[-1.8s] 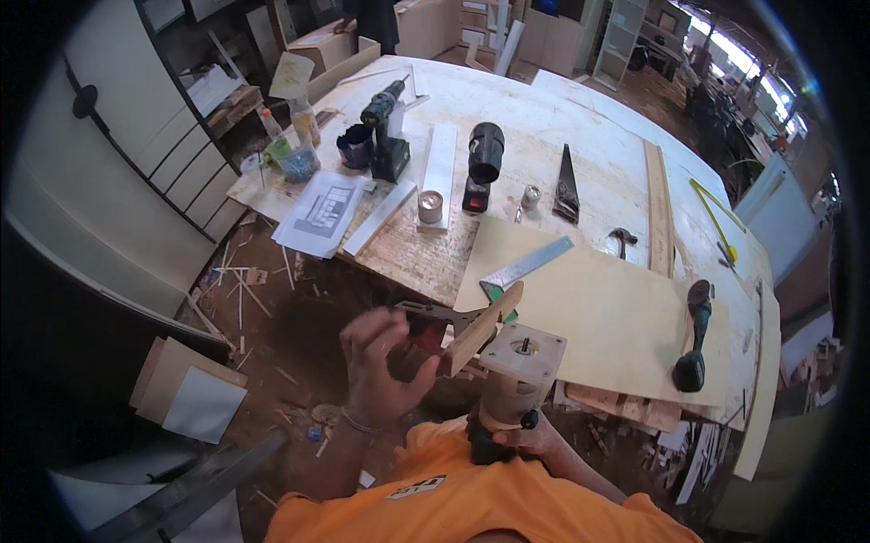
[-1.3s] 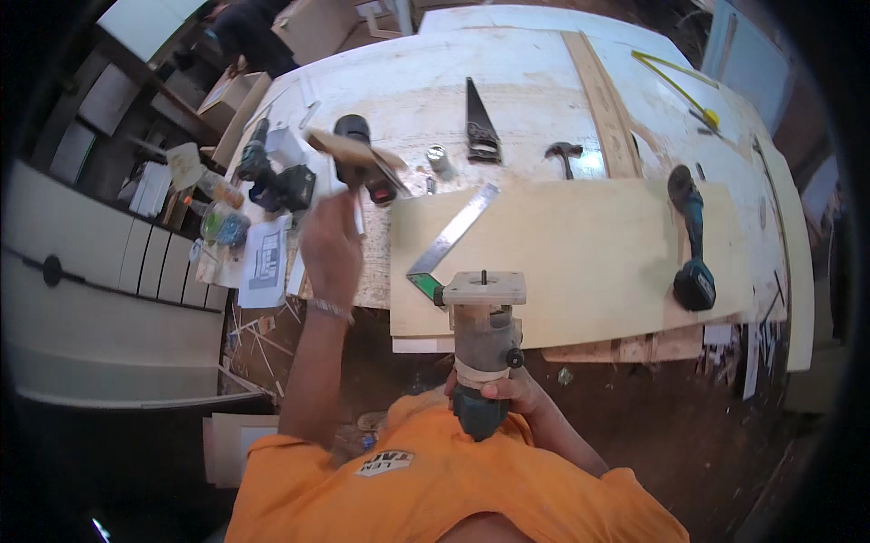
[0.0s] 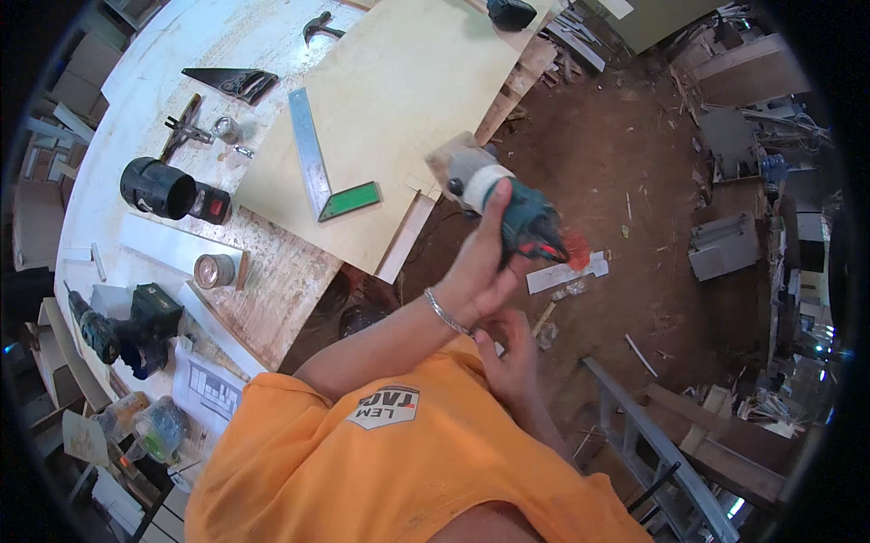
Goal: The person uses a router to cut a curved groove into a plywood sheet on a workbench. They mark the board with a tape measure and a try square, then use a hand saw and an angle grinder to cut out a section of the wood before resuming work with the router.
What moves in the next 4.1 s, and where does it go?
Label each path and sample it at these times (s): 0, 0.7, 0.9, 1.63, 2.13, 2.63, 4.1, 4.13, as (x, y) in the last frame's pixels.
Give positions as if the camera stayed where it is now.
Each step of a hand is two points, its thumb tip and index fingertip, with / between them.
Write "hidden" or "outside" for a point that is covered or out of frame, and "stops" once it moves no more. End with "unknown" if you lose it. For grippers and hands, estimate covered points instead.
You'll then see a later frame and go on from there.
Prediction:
teal trim router: (496, 197) (568, 281) (587, 293) (581, 401) (597, 348) (545, 260) (475, 178) (478, 178)
left hand: (495, 182)/(536, 203) (588, 392)/(610, 340) (605, 353)/(639, 262) (648, 472)/(743, 348) (688, 397)/(687, 339) (646, 279)/(626, 224) (399, 220)/(398, 185) (399, 220)/(397, 185)
right hand: (480, 339)/(502, 300) (531, 302)/(551, 265) (535, 310)/(560, 257) (504, 418)/(524, 320) (523, 319)/(562, 278) (492, 252)/(530, 217) (457, 176)/(471, 159) (461, 176)/(473, 159)

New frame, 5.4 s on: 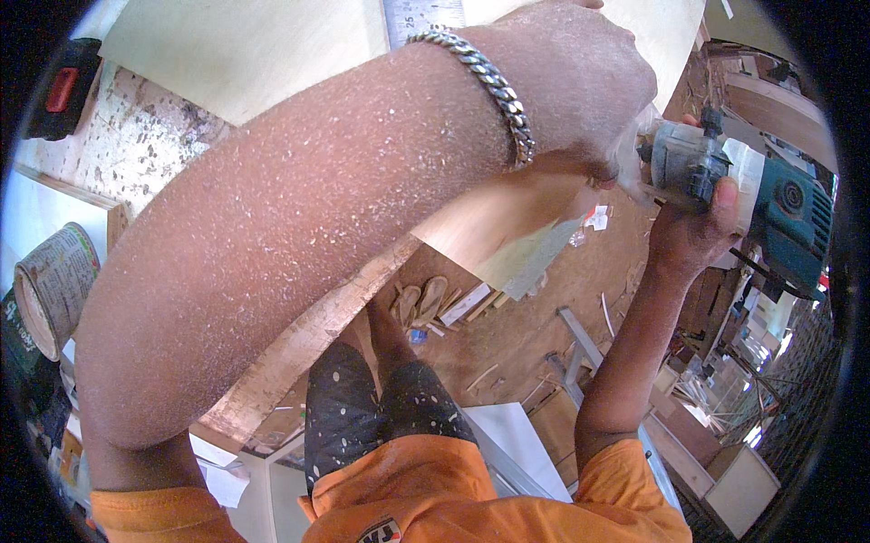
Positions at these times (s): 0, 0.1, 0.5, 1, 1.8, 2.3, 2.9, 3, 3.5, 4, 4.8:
left hand: (620, 172)/(604, 99) (615, 172)/(600, 101) (611, 150)/(603, 96) (626, 159)/(611, 96) (611, 152)/(600, 117) (618, 147)/(607, 98) (609, 131)/(590, 100) (610, 132)/(593, 103) (613, 129)/(595, 105) (622, 139)/(601, 99) (620, 133)/(615, 104)

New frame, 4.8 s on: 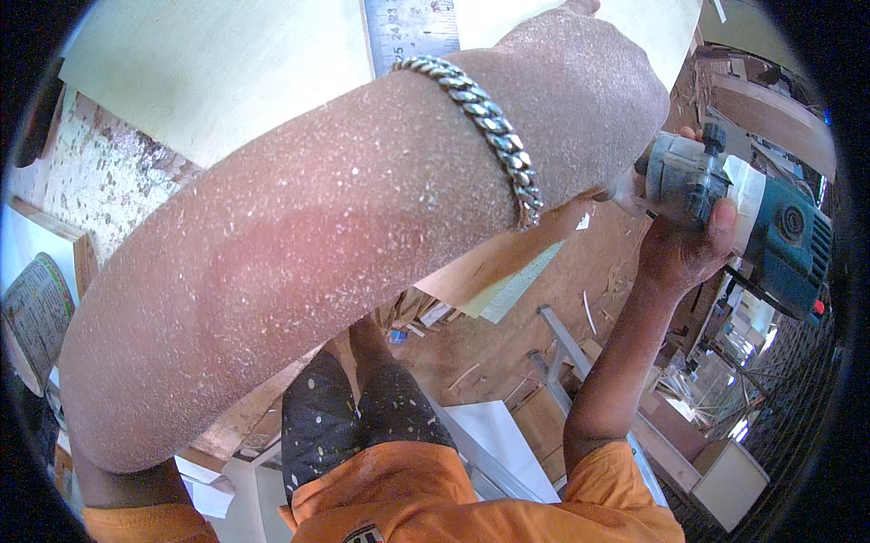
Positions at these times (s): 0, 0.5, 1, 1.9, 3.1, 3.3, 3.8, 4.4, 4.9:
try square with green handle: (411, 30) (411, 30) (411, 30) (411, 30) (411, 30) (411, 30) (411, 30) outside (213, 15)
left hand: (607, 147)/(602, 114) (612, 155)/(606, 113) (615, 152)/(622, 110) (614, 162)/(615, 118) (613, 145)/(613, 115) (621, 153)/(615, 115) (629, 146)/(639, 90) (589, 88)/outside (596, 175)/(611, 96)
right hand: (726, 204)/(705, 142) (710, 190)/(708, 153) (724, 208)/(704, 141) (726, 201)/(713, 145) (703, 197)/(703, 170) (706, 197)/(713, 169) (717, 197)/(715, 158) (715, 205)/(719, 172) (722, 197)/(713, 149)

